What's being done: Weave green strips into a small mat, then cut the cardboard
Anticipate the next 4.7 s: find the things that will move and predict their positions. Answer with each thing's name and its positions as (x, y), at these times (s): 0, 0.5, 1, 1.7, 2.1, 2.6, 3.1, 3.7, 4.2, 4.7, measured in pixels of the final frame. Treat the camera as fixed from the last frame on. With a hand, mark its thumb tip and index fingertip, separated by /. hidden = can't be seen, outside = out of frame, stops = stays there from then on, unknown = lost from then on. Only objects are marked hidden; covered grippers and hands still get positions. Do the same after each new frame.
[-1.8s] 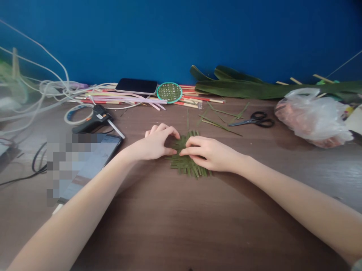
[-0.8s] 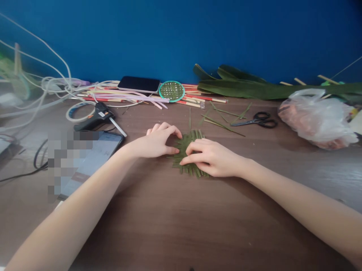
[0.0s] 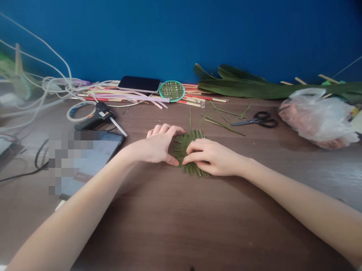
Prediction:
right hand: (195, 160)/(185, 166) (195, 158)/(187, 163) (196, 159)/(188, 164) (199, 145)/(191, 137) (199, 145)/(189, 140) (199, 145)/(191, 141) (200, 145)/(190, 140) (200, 145)/(190, 146) (199, 146)/(189, 150) (199, 145)/(190, 146)

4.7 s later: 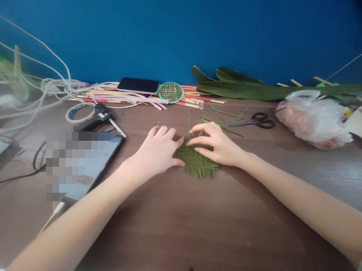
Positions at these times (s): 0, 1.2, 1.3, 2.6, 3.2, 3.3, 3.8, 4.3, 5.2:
thin green leaf strip: hidden hidden hidden hidden (217, 122) (217, 122) (215, 122) (216, 121) (226, 114)
left hand: (182, 162)/(182, 141) (187, 151)/(187, 140) (188, 150)/(188, 140) (188, 151)/(189, 141) (187, 151)/(189, 142) (186, 152)/(188, 143) (191, 153)/(190, 144) (189, 143)/(189, 144) (183, 141)/(188, 143)
right hand: (198, 146)/(189, 147) (199, 144)/(203, 141) (199, 144)/(203, 141) (199, 145)/(199, 142) (218, 121)/(216, 121) (220, 121)/(218, 120) (216, 122)/(218, 123) (216, 124)/(215, 124) (233, 116)/(231, 118)

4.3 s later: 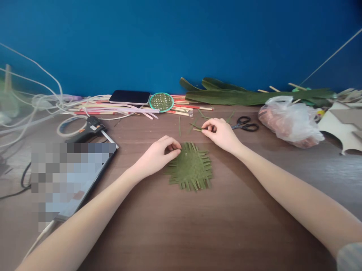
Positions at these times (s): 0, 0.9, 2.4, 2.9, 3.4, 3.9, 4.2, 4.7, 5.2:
thin green leaf strip: (204, 129) (213, 121) (186, 144) (185, 156) (189, 138) (187, 143) (185, 145) (183, 148) (183, 148)
left hand: (179, 151)/(179, 152) (173, 150)/(178, 151) (183, 170)/(173, 153) (177, 159)/(168, 144) (178, 164)/(166, 152) (175, 166)/(166, 149) (174, 165)/(166, 150) (175, 165)/(167, 152) (174, 164)/(168, 148)
right hand: (204, 131)/(204, 131) (220, 122)/(218, 124) (192, 147)/(194, 148) (195, 158)/(196, 158) (193, 139)/(197, 142) (192, 142)/(195, 144) (189, 144)/(194, 146) (185, 148)/(193, 153) (185, 148)/(193, 153)

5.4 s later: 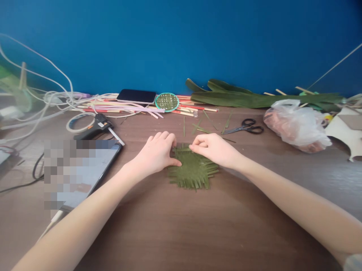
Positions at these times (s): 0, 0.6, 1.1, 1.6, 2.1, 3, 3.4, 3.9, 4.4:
thin green leaf strip: (188, 148) (187, 151) (190, 151) (190, 151) (190, 151) (182, 148) stops
left hand: (179, 163)/(172, 149) (179, 164)/(174, 147) (181, 163)/(179, 147) (180, 161)/(181, 153) (179, 160)/(180, 153) (179, 148)/(178, 154) (177, 147)/(173, 155) stops
right hand: (189, 148)/(196, 153) (189, 152)/(196, 157) (194, 151)/(201, 154) (194, 151)/(202, 153) (195, 150)/(200, 153) (196, 145)/(177, 142) (186, 157)/(185, 149) stops

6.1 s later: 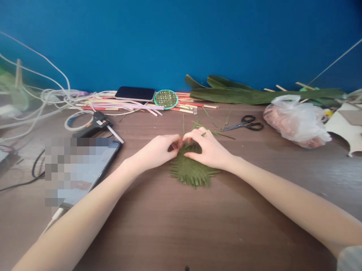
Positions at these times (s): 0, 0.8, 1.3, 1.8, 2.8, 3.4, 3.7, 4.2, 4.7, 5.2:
left hand: (176, 150)/(180, 151) (177, 152)/(179, 150) (174, 150)/(182, 151) (177, 150)/(183, 151) (182, 144)/(183, 151) (181, 144)/(183, 151) (181, 143)/(182, 151) (182, 143)/(183, 151) (182, 148)/(182, 151) (182, 152)/(183, 150)
right hand: (187, 153)/(184, 145) (191, 150)/(194, 153) (191, 150)/(193, 154) (192, 140)/(193, 146) (191, 145)/(193, 142) (191, 150)/(190, 141) (192, 148)/(189, 141) (195, 144)/(189, 143) (194, 146)/(189, 149) (195, 145)/(189, 150)

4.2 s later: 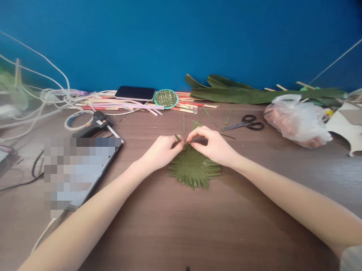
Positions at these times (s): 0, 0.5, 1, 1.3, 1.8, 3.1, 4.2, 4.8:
left hand: (182, 143)/(183, 151) (183, 148)/(183, 151) (182, 151)/(184, 150) (183, 150)/(183, 150) (182, 150)/(183, 150) (185, 144)/(185, 146) (183, 154)/(181, 148) (176, 148)/(182, 148)
right hand: (195, 144)/(190, 143) (195, 146)/(190, 149) (196, 145)/(190, 150) (196, 145)/(191, 150) (195, 145)/(187, 149) (194, 143)/(191, 136) (197, 136)/(204, 141) (191, 133)/(203, 142)

